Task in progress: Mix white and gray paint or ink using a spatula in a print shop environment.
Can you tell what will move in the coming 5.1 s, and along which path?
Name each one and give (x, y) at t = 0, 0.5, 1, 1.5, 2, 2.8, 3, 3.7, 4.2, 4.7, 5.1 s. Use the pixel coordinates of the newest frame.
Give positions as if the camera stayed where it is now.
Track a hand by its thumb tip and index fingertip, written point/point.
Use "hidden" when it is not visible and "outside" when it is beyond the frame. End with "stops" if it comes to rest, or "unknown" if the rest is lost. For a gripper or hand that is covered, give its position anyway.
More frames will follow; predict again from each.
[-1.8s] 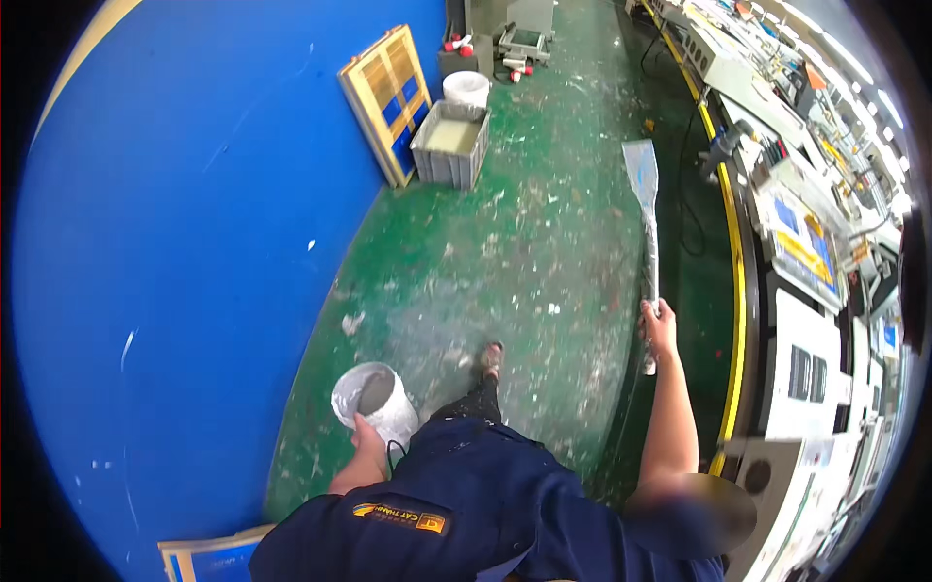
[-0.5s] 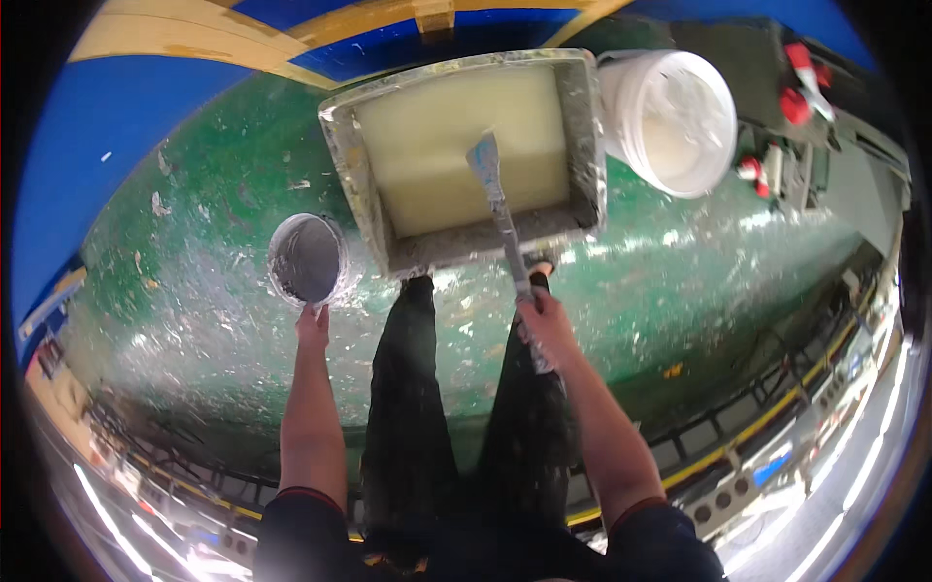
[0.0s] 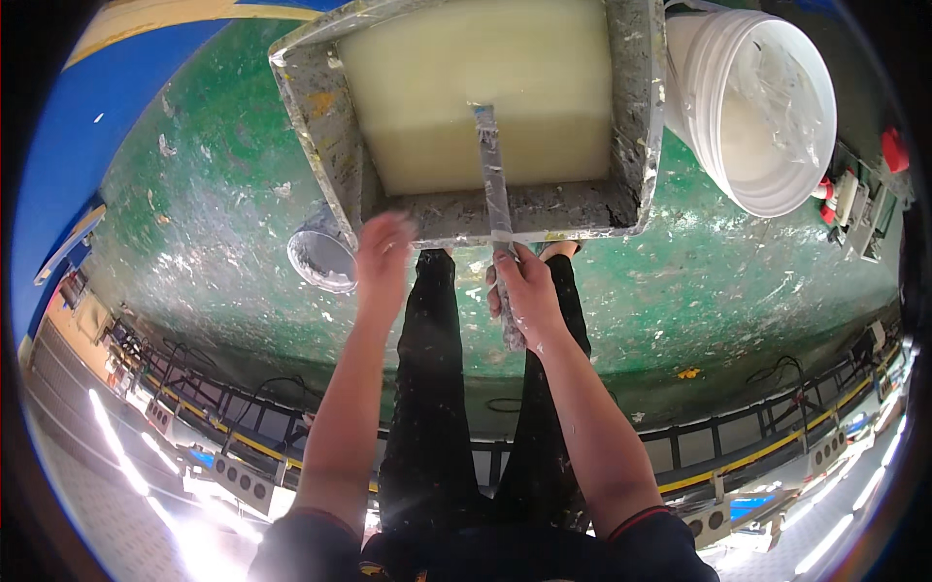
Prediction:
long spatula with blue blade: (495, 189) (525, 165) (460, 173) (490, 169) (478, 200) (489, 195) (477, 200) (484, 227) (496, 216) (461, 201) (462, 203)
left hand: (401, 239)/(394, 218) (509, 104)/(519, 110) (461, 102)/(472, 109) (457, 101)/(463, 106) (497, 123)/(492, 125) (454, 116)/(475, 120) (457, 86)/(479, 96) (485, 124)/(474, 133) (440, 100)/(458, 116) (431, 98)/(433, 104) (453, 115)/(449, 126)
right hand: (499, 254)/(492, 259) (522, 223)/(524, 239) (487, 256)/(489, 268) (504, 260)/(510, 269) (500, 289)/(505, 285) (510, 293)/(508, 290) (500, 306)/(490, 317) (510, 331)/(527, 304) (533, 325)/(549, 282) (511, 314)/(512, 252) (508, 324)/(501, 266)

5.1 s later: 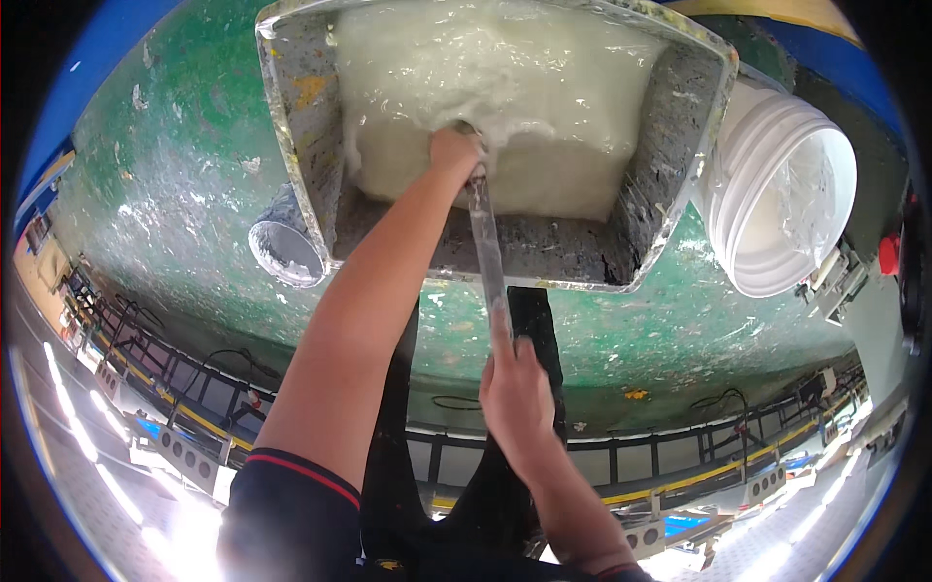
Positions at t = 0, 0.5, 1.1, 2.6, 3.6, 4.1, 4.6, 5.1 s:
long spatula with blue blade: (485, 240) (506, 275) (503, 280) (504, 299) (511, 307) (503, 288) (547, 331) (533, 298)
left hand: (484, 127)/(476, 135) (529, 167)/(516, 181) (535, 192)/(526, 186) (539, 187)/(522, 183) (457, 172)/(459, 167) (543, 184)/(527, 156) (590, 225)/(574, 223) (552, 213)/(532, 195)
right hand: (508, 375)/(515, 319) (527, 396)/(540, 346) (521, 414)/(542, 362) (505, 421)/(525, 372) (522, 453)/(539, 408) (526, 394)/(491, 380) (555, 442)/(525, 427) (547, 369)/(510, 363)

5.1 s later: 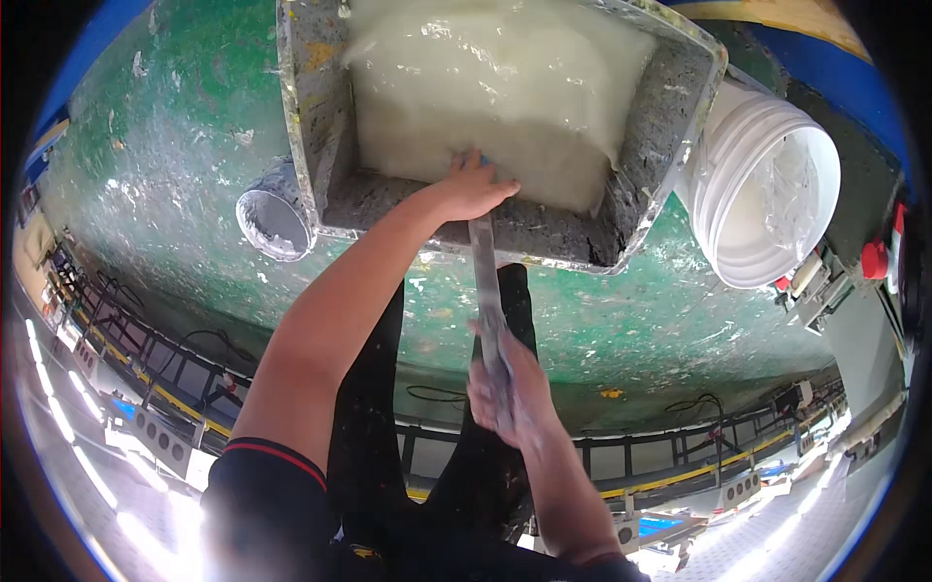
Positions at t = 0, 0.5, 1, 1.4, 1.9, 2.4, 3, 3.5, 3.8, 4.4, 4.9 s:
long spatula with blue blade: (485, 262) (473, 210) (373, 279) (524, 293) (607, 324) (579, 353) (622, 319) (635, 308) (698, 335) (719, 345) (728, 262)
small bucket of gray ink: (275, 218) (275, 218) (275, 218) (275, 218) (275, 218) (275, 218) (294, 267) (373, 299) (475, 302) (560, 282) (560, 282)
left hand: (504, 181)/(484, 164) (484, 131)/(495, 139) (382, 76)/(383, 81) (395, 109)/(386, 78) (420, 234)/(400, 198) (350, 293)/(345, 285) (299, 252)/(302, 248) (393, 282)/(405, 276) (463, 297)/(472, 286) (624, 323)/(618, 313) (755, 205)/(742, 192)
right hand: (502, 335)/(464, 331) (486, 274)/(454, 285) (449, 440)/(430, 446) (529, 464)/(533, 448) (581, 458)/(575, 456) (576, 445)/(569, 444) (610, 419)/(615, 416) (661, 394)/(670, 388) (703, 408)/(711, 401) (707, 381)/(704, 384) (716, 313)/(715, 307)

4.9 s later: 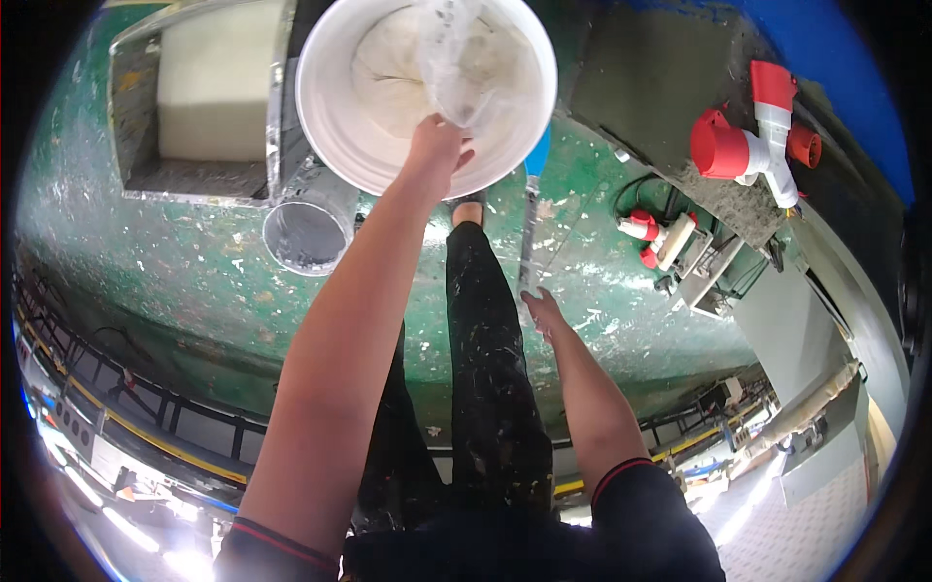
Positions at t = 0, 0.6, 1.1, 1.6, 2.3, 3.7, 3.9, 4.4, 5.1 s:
long spatula with blue blade: (529, 226) (529, 198) (529, 198) (529, 198) hidden hidden hidden hidden hidden
clear plastic bucket liner: (459, 65) (434, 91) (399, 161) (408, 181) (406, 197) (426, 153) (431, 137) (449, 150) (435, 134)
left hand: (463, 117)/(459, 113) (382, 125)/(394, 124) outside (333, 144)/(285, 125) (346, 221)/(343, 213) (333, 210)/(333, 232) (345, 229)/(361, 228) (374, 217)/(367, 210) (340, 139)/(338, 129)
right hand: (525, 290)/(533, 286) (449, 65)/(498, 33) (473, 354)/(451, 322) (552, 274)/(544, 256) (495, 75)/(499, 49) (570, 166)/(563, 164) (578, 173)/(565, 163) (518, 203)/(533, 182) (610, 139)/(590, 129)

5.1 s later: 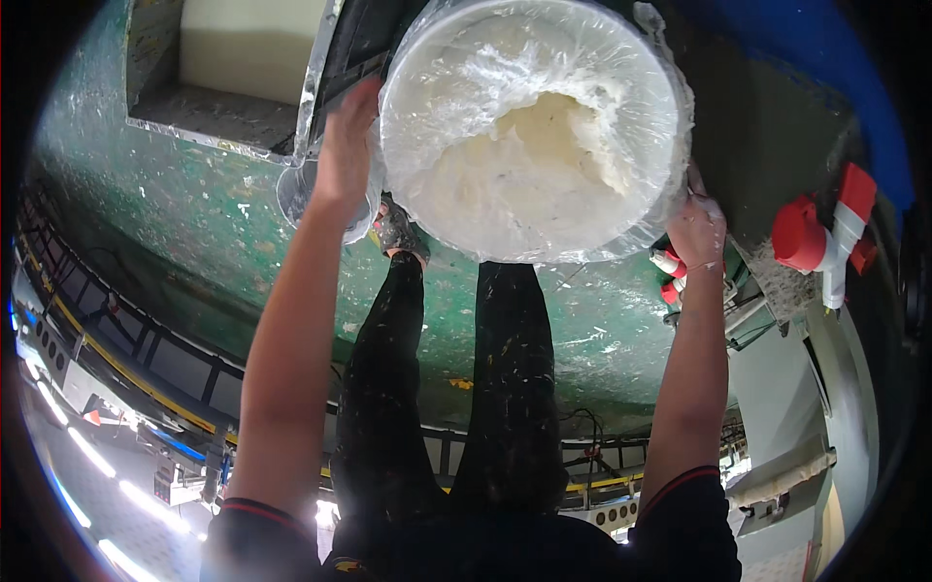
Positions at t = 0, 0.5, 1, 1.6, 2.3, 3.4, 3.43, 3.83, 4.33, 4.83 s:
long spatula with blue blade: hidden hidden hidden hidden hidden (655, 297) (665, 306) (686, 199) (587, 148) (557, 149)
small bucket of gray ink: (309, 196) (309, 196) (309, 196) (309, 196) (309, 196) (309, 196) (309, 196) (321, 209) (323, 198) (331, 194)
clear plastic bucket liner: (532, 134) (548, 85) (535, 88) (534, 123) (518, 149) (516, 115) stops
left hand: (391, 101)/(389, 86) outside outside/(428, 2) (368, 162)/(405, 153) (395, 133)/(413, 124) (253, 245)/(253, 233) (261, 246)/(266, 233) (290, 246)/(315, 224) (300, 241)/(323, 216) (292, 236)/(319, 214)
right hand: (692, 181)/(669, 160) (687, 92)/(677, 88) (658, 66)/(637, 80) (648, 193)/(632, 176) (611, 147)/(604, 135) (630, 311)/(644, 302) (647, 321)/(661, 311) (718, 241)/(741, 221) (600, 157)/(628, 152) (571, 160)/(595, 168)

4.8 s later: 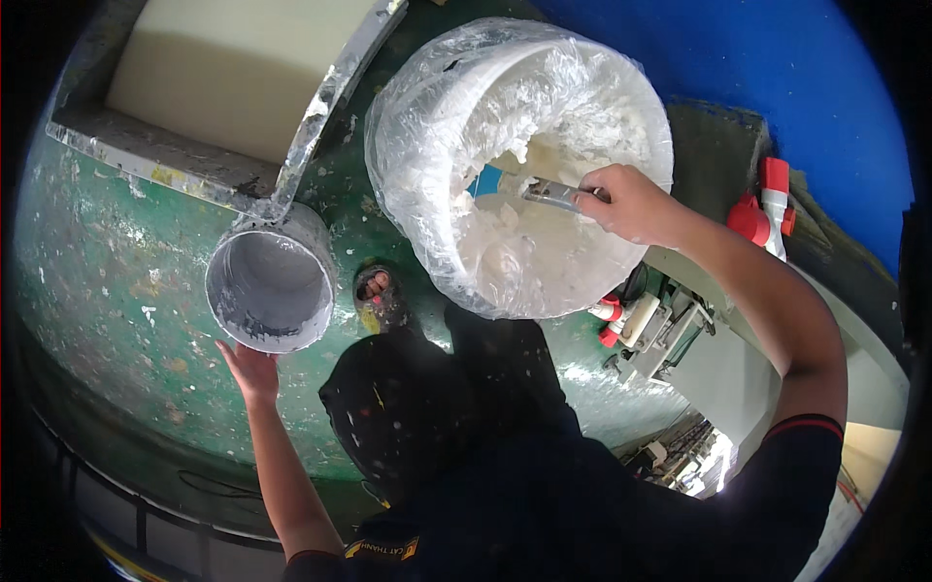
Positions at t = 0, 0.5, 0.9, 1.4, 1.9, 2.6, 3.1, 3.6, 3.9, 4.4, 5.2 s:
long spatula with blue blade: (561, 195) (608, 208) (642, 241) (665, 316) (465, 325) (452, 368) (654, 394) (670, 184) (641, 163) (577, 229) (602, 231)
small bucket of gray ink: (271, 284) (267, 277) (306, 282) (318, 279) stops
left hand: (217, 344)/(245, 317) (229, 356)/(252, 328) (304, 351)/(334, 326) (309, 405)/(288, 387) (627, 488)/(613, 479) (676, 454)/(669, 424) (637, 574)/(656, 550) (366, 229)/(373, 214) (409, 201)/(450, 182) unknown
right hand: (578, 203)/(592, 210) (628, 221)/(633, 211) (667, 261)/(669, 251) (647, 340)/(656, 314) (481, 347)/(491, 330) (478, 368)/(485, 356) (692, 362)/(692, 336) (654, 185)/(656, 173) (614, 172)/(626, 167) (553, 219)/(564, 234) (611, 242)/(613, 251)

